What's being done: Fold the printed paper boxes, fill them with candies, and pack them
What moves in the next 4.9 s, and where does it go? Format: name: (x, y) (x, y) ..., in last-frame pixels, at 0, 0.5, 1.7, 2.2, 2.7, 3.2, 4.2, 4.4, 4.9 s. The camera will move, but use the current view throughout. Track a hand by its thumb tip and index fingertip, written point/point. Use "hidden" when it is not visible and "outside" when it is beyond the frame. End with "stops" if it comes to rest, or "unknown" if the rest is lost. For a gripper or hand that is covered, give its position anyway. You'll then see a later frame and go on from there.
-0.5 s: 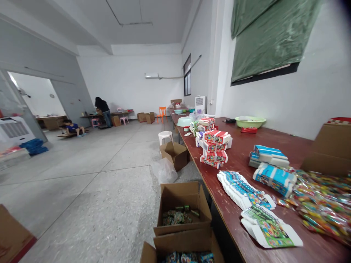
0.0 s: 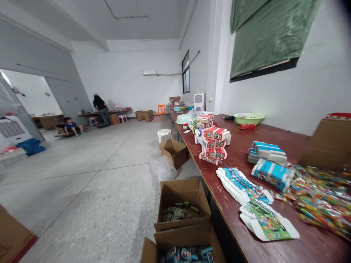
green printed paper box: hidden outside outside outside outside (199, 200) hidden hidden hidden
green printed paper box: (273, 226) (273, 226) (273, 226) (273, 226) (273, 226) (273, 226) (281, 223) (291, 236) outside

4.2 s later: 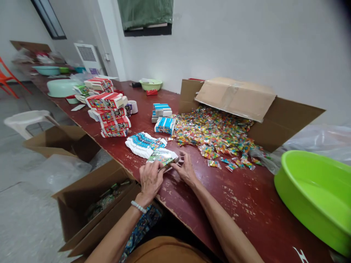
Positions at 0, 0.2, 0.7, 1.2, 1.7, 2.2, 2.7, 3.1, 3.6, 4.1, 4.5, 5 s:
green printed paper box: (166, 161) (169, 166) (170, 187) (170, 183) (173, 183) (170, 194) (167, 193) (167, 191) (167, 193) (169, 192) (168, 186) (171, 182)
small colorful candy packet: (214, 164) (214, 164) (214, 164) (214, 164) (214, 164) (214, 164) (214, 164) (214, 164) (214, 164) (214, 164) (214, 161) (190, 176)
left hand: (164, 168)/(163, 168) (166, 171)/(161, 171) (177, 207)/(182, 199) (182, 184)/(180, 184) unknown
right hand: (172, 163)/(178, 152) (176, 159)/(174, 158) (168, 187)/(170, 158) (172, 176)/(177, 164) (176, 174)/(177, 166) (173, 176)/(175, 172) (170, 176)/(171, 176) (172, 177)/(174, 179) (172, 179)/(175, 180) (173, 182)/(169, 176) (213, 163)/(214, 160) (188, 176)/(188, 169)

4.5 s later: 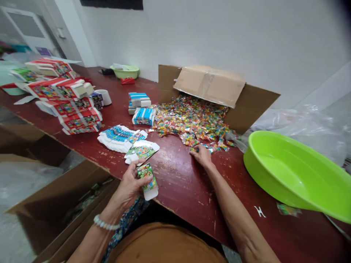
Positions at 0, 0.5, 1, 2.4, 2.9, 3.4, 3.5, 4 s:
green printed paper box: (147, 180) (150, 175) (158, 183) (151, 186) (145, 188) (71, 203) hidden hidden
small colorful candy packet: (194, 150) (168, 167) (159, 172) hidden hidden hidden hidden hidden
left hand: (154, 177)/(144, 163) (152, 174)/(142, 168) (164, 185)/(164, 169) (150, 165)/(163, 172) (152, 170)/(156, 168) (112, 161)/(106, 152) (134, 159)/(129, 149) (135, 153)/(136, 155)
right hand: (192, 152)/(193, 149) (166, 167)/(167, 160) (161, 164)/(163, 167) (156, 174)/(153, 174) (149, 186)/(145, 179) (157, 150)/(159, 142) (148, 151)/(154, 141) (152, 151)/(154, 144)

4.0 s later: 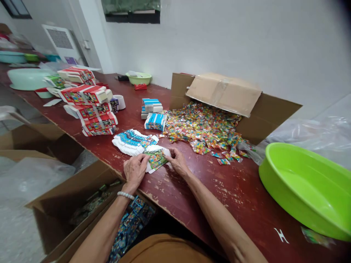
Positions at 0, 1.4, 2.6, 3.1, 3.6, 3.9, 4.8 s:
green printed paper box: (156, 159) (161, 197) (166, 187) (162, 188) (163, 187) (166, 190) (165, 190)
left hand: (148, 157)/(148, 159) (168, 193)/(171, 190) (162, 171)/(158, 167) (162, 169)/(158, 164) (158, 163)/(170, 172) (163, 166)/(170, 167) (159, 164)/(167, 160)
right hand: (163, 156)/(165, 148) (164, 186)/(167, 179) (166, 167)/(164, 169) (167, 167)/(167, 168) (163, 168)/(164, 167) (166, 171)/(167, 173) (166, 174)/(166, 173)

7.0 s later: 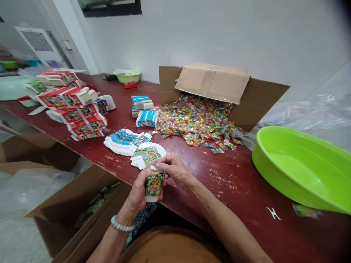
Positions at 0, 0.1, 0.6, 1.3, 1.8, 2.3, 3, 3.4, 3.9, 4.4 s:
green printed paper box: (154, 184) (154, 185) (155, 184) (156, 184) (162, 178) (166, 186) (159, 190) (155, 190) (150, 190) hidden
small colorful candy packet: (217, 151) (217, 151) (217, 151) (216, 152) (176, 164) (171, 171) hidden hidden hidden hidden
left hand: (154, 167)/(163, 166) (153, 167)/(162, 172) (152, 163)/(162, 160) (164, 175)/(157, 165) (160, 181)/(153, 172) (170, 193)/(173, 174) (160, 167)/(166, 170) (152, 165)/(168, 165) (156, 171)/(161, 170) (100, 172)/(93, 167)
right hand: (154, 165)/(157, 169) (153, 165)/(157, 169) (156, 170)/(157, 174) (215, 151)/(218, 145) (172, 166)/(174, 156) (172, 170)/(171, 166) (164, 179)/(164, 179) (158, 179)/(163, 176) (152, 187)/(152, 184) (157, 159)/(159, 146)

